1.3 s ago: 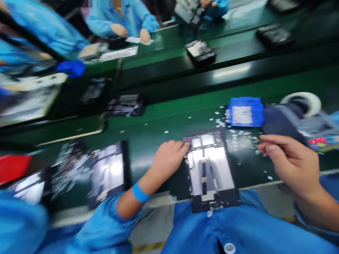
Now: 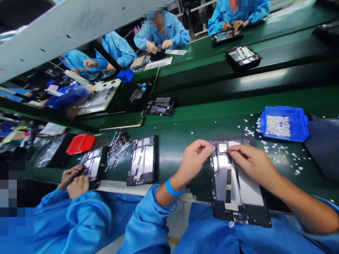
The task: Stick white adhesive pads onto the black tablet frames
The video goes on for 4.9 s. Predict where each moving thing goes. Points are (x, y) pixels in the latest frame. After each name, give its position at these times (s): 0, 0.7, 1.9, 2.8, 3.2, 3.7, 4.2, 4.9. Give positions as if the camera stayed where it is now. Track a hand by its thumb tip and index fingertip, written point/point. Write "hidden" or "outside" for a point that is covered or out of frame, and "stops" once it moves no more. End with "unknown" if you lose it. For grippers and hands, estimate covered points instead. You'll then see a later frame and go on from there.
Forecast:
black tablet frame: (237, 182) (238, 181) (238, 181) (238, 182) (239, 180) (184, 168) (140, 158) (98, 162)
black tablet frame: (160, 106) (160, 106) (160, 106) (160, 106) (160, 106) (160, 106) (158, 106) (208, 147)
left hand: (212, 148)/(211, 150) (211, 153)/(214, 153) (215, 142)/(216, 145) (215, 143)/(213, 141) (211, 153)/(208, 144) unknown
right hand: (231, 153)/(226, 151) (228, 147)/(220, 143) (230, 146)/(221, 143) (229, 146)/(220, 142) (254, 152)/(247, 146) (206, 141)/(204, 139) (161, 107)/(165, 109) (254, 182)/(237, 165)

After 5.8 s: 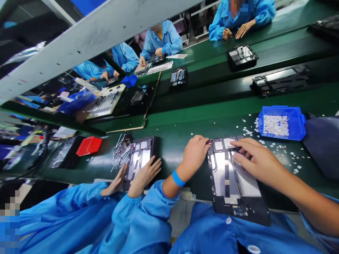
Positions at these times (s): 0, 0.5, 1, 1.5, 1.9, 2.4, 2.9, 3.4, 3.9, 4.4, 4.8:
left hand: (209, 145)/(211, 142) (209, 146)/(212, 146) (210, 149)/(212, 148) (210, 150)/(211, 149) (211, 153)/(214, 152) (213, 152)/(215, 151) (212, 149)/(212, 148) (214, 151)/(216, 152) (210, 148)/(210, 147) (211, 150)/(212, 149) (211, 150)/(212, 149)
right hand: (235, 154)/(230, 145) (215, 147)/(213, 150) (215, 149)/(215, 151) (215, 150)/(215, 150) (217, 147)/(217, 153) (218, 148)/(217, 151) (244, 140)/(243, 142) (217, 147)/(217, 152) (273, 132)/(276, 137) (217, 148)/(216, 151) (224, 145)/(224, 147)

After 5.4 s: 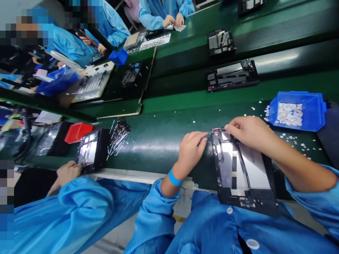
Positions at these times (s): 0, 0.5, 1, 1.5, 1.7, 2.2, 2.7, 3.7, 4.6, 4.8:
black tablet frame: (241, 168) (241, 168) (242, 167) (241, 168) (243, 164) (239, 168) (245, 171) (246, 173) stops
left hand: (205, 139)/(209, 135) (209, 137)/(214, 131) (210, 137)/(216, 133) (204, 139)/(207, 129) (215, 149)/(216, 135) (217, 145)/(209, 132) (229, 149)/(230, 140) (219, 143)/(222, 144) (223, 130)/(224, 133) (222, 129)/(224, 133)
right hand: (228, 128)/(230, 133) (220, 130)/(224, 136) (228, 137)/(220, 134) (242, 137)/(229, 131) (266, 145)/(263, 134) outside outside/(333, 173) (239, 136)/(229, 131) stops

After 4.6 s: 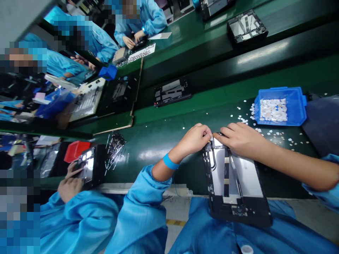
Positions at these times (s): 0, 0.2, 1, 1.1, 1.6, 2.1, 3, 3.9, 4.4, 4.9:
black tablet frame: (235, 177) (235, 177) (235, 175) (234, 175) (234, 174) (220, 164) (145, 158) stops
left hand: (209, 135)/(210, 139) (208, 134)/(210, 138) (210, 137)/(208, 132) (211, 136)/(209, 131) (211, 140)/(210, 131) (196, 170)/(190, 150) (203, 142)/(206, 140) (205, 147)/(206, 147) (205, 150)/(208, 150) (202, 146)/(202, 147)
right hand: (225, 139)/(216, 136) (225, 139)/(216, 135) (226, 139)/(220, 137) (226, 139)/(220, 137) (229, 135)/(223, 133) (237, 183)/(230, 160) (220, 140)/(213, 137) (209, 146)/(208, 145) (211, 144)/(212, 148) unknown

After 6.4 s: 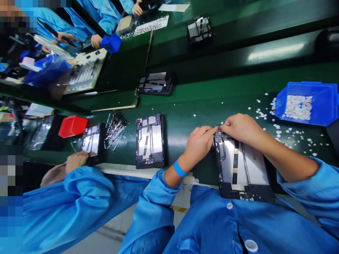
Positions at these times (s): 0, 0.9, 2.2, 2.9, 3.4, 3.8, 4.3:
left hand: (212, 136)/(217, 129) (211, 133)/(218, 130) (226, 140)/(231, 137) (216, 137)/(216, 142) (218, 134)/(219, 137) (220, 127)/(221, 131) (218, 127)/(219, 130)
right hand: (224, 126)/(228, 133) (231, 138)/(220, 134) outside (235, 133)/(226, 129) (234, 131)/(225, 128) stops

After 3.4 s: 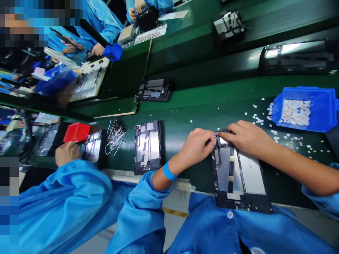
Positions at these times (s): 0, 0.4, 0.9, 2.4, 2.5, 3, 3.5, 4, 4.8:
left hand: (213, 141)/(214, 145) (216, 134)/(217, 138) (214, 133)/(216, 136) (210, 134)/(211, 131) (210, 136)/(213, 133) (215, 140)/(216, 136) (215, 137)/(218, 136) (216, 136)/(217, 137) (214, 139)/(217, 136)
right hand: (230, 137)/(221, 135) (231, 136)/(220, 134) (232, 136)/(221, 135) (231, 137)/(223, 134) (231, 137)/(223, 135) (226, 128)/(224, 130) (227, 127)/(229, 127) (229, 128)/(227, 129) (220, 135)/(221, 137)

